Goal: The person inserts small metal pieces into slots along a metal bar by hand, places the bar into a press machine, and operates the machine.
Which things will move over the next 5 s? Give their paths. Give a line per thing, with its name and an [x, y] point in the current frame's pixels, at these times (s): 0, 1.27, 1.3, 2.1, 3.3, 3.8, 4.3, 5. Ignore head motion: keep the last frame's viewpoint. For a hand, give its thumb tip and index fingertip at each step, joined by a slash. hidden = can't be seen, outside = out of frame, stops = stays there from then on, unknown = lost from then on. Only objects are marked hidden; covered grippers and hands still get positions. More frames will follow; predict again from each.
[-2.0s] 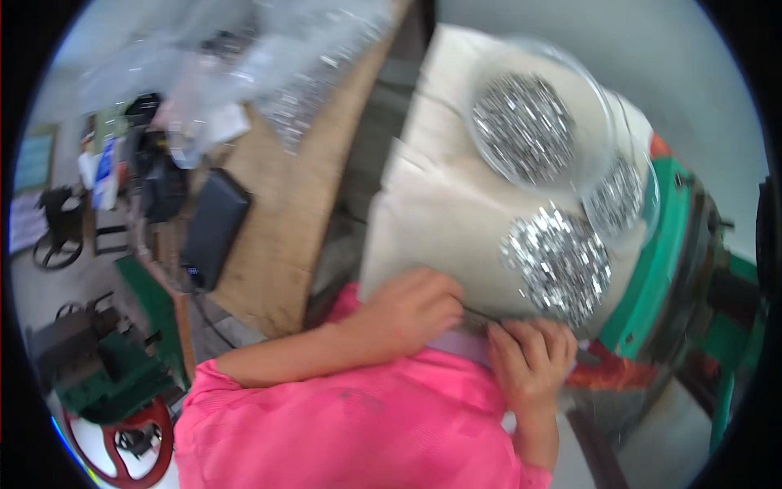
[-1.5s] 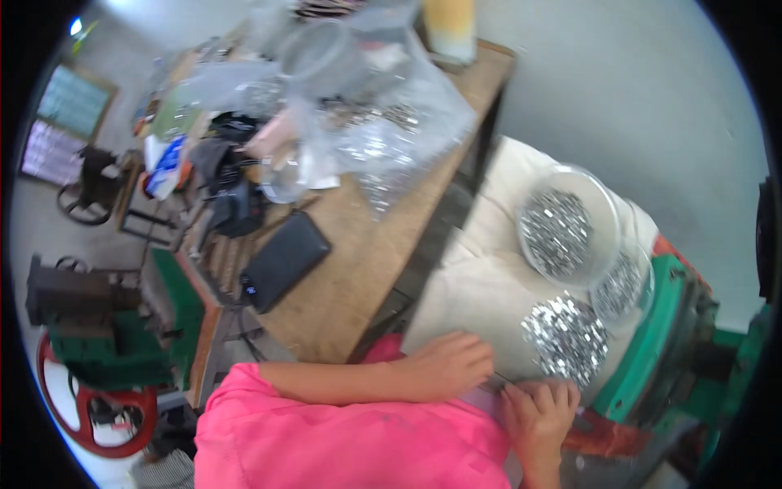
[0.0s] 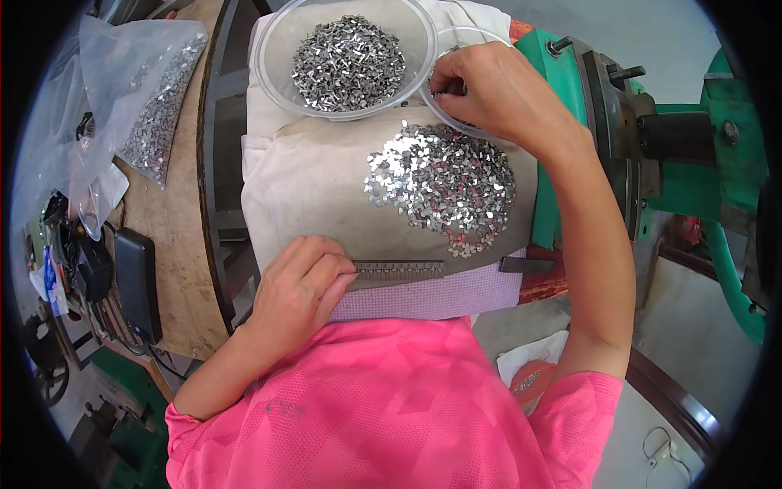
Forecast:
slotted metal bar: [397, 269] [397, 269] [397, 269] [397, 269] [397, 269] [380, 280] [376, 275] [367, 275]
bunch of small metal pins: [450, 89] [520, 80] [519, 80] [545, 97] [392, 243] [402, 247] [373, 261] [359, 264]
left hand: [346, 280]/[343, 270] [505, 82]/[505, 67] [504, 80]/[506, 65] [535, 95]/[538, 94] [372, 294]/[372, 268] [344, 296]/[333, 274] [358, 294]/[346, 270] [356, 292]/[343, 273]
right hand: [450, 94]/[447, 88] [531, 76]/[516, 74] [530, 76]/[515, 74] [555, 88]/[539, 85] [405, 246]/[403, 237] [410, 254]/[407, 244] [381, 264]/[381, 255] [365, 268]/[369, 260]

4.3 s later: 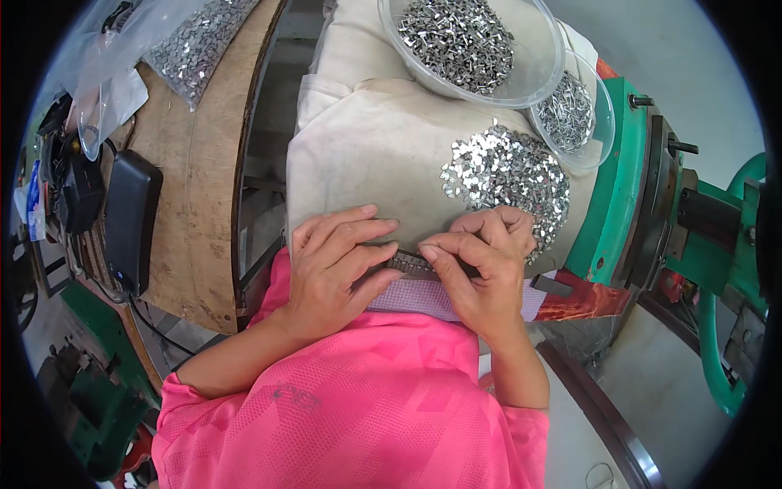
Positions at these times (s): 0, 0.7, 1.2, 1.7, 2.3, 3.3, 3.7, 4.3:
slotted metal bar: [415, 264] [406, 263] [402, 264] [398, 261] [398, 260] [411, 264] [414, 264] hidden
bunch of small metal pins: [420, 249] [404, 249] [395, 249] [400, 251] [401, 252] [419, 258] [425, 260] [424, 262]
right hand: [428, 255]/[431, 246] [411, 255]/[416, 247] [403, 257]/[412, 248] [407, 261]/[414, 249] [408, 260]/[418, 248] [422, 267]/[434, 254] [429, 270]/[441, 257] [431, 271]/[443, 258]

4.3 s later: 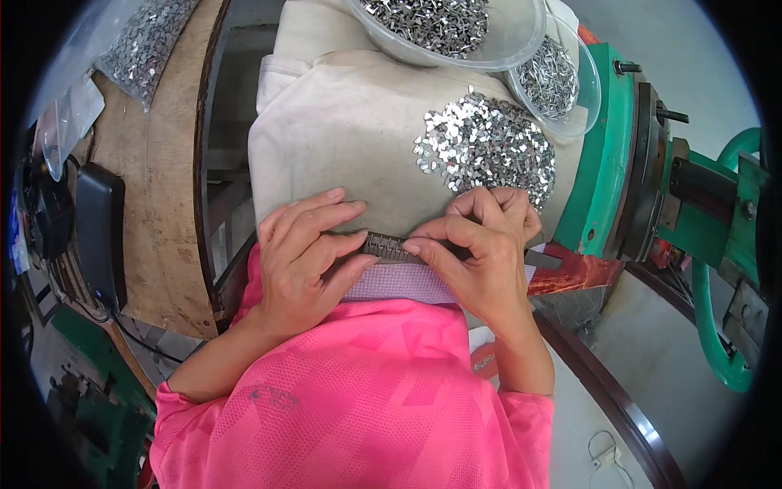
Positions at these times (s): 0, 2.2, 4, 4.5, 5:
bunch of small metal pins: [404, 243] [414, 245] [409, 243] [463, 251] [454, 250]
right hand: [413, 253]/[424, 239] [424, 252]/[433, 243] [418, 251]/[425, 236] [468, 259]/[475, 248] [462, 262]/[467, 249]

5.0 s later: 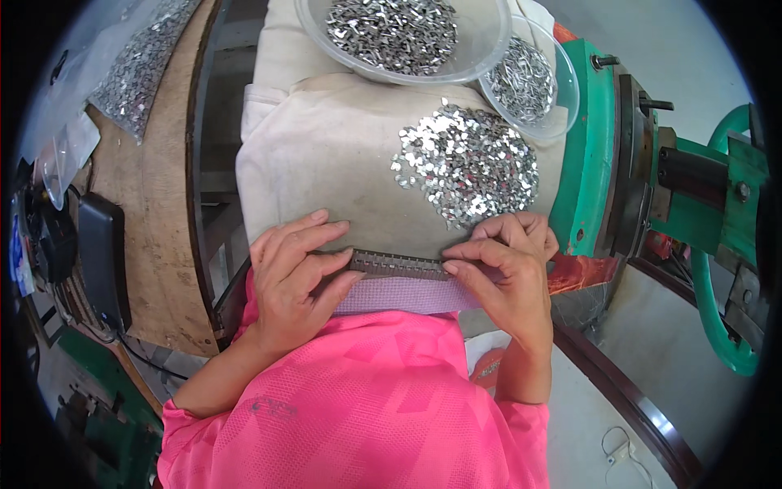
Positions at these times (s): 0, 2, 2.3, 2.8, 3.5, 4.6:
flat dark metal strip: hidden [526, 264] [528, 269] [528, 272] [479, 276] [404, 275]
left hand: [350, 278]/[342, 262] [347, 283]/[345, 266] [345, 283]/[342, 265] [345, 281]/[345, 264] [350, 283]/[348, 267] [353, 282]/[340, 281]
right hand: [451, 272]/[455, 259] [524, 281]/[542, 258] [528, 282]/[540, 263] [524, 287]/[537, 270] [482, 293]/[498, 270] [426, 294]/[430, 267]

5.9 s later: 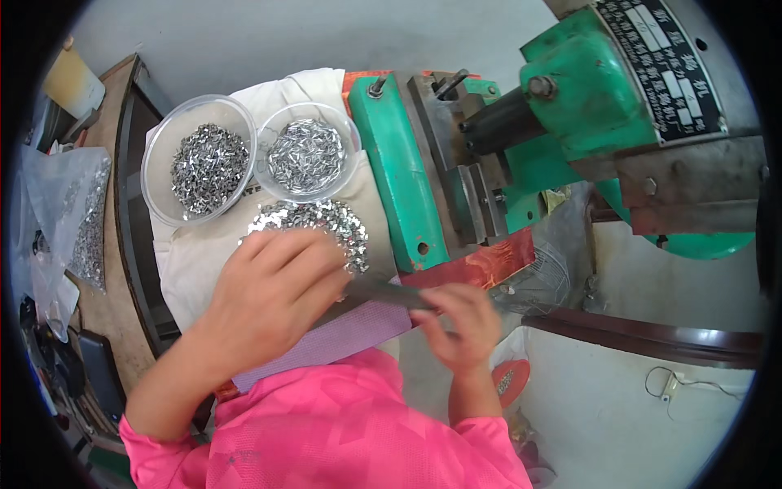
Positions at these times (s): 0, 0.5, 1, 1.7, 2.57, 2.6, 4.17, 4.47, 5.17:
slotted metal bar: [381, 293] [497, 217] [495, 248] [497, 279] [480, 207] [480, 207] [463, 160] [472, 159] [471, 165]
flat dark metal strip: [386, 292] [499, 218] [497, 253] [500, 282] [483, 204] [484, 204] [469, 160] [478, 159] [476, 165]
left hand: [328, 299]/[341, 273] [475, 191]/[477, 180] [485, 220]/[483, 214] [483, 242]/[483, 231] [453, 249]/[481, 216] [453, 249]/[481, 216] [463, 201]/[450, 124] [471, 195]/[463, 119] [466, 194]/[450, 122]
right hand: [406, 314]/[419, 296] [505, 254]/[522, 242] [497, 282]/[511, 274] [495, 296]/[509, 287] [499, 208]/[498, 205] [499, 207]/[498, 204] unknown

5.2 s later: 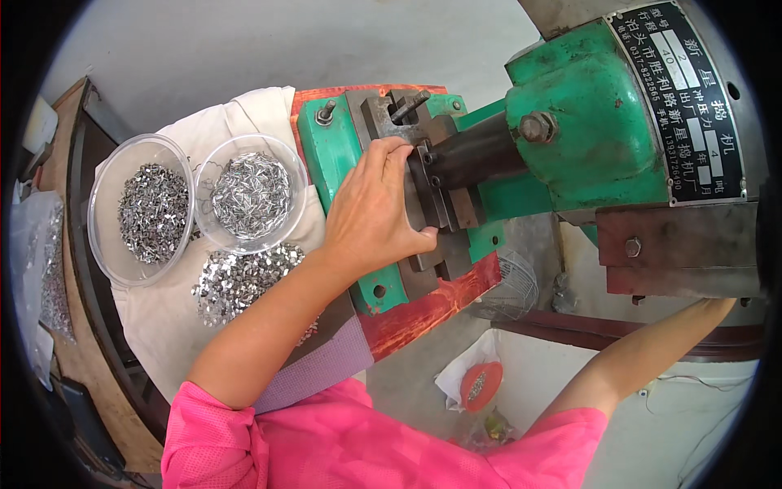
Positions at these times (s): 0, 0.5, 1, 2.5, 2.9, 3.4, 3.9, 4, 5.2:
slotted metal bar: [425, 196] [424, 196] [428, 245] [426, 246] [470, 316] [233, 219] [190, 292] [194, 299] [267, 381]
flat dark metal strip: [431, 196] [430, 198] [436, 244] [433, 245] [472, 316] [229, 212] [313, 338] [341, 345] hidden
left hand: [421, 226]/[403, 148] [423, 228]/[404, 150] [412, 285]/[407, 204] [405, 277]/[412, 200] [415, 304]/[416, 267] [183, 252]/[203, 212] [168, 335]/[179, 307] [204, 374]/[222, 357] [224, 332]/[217, 321]

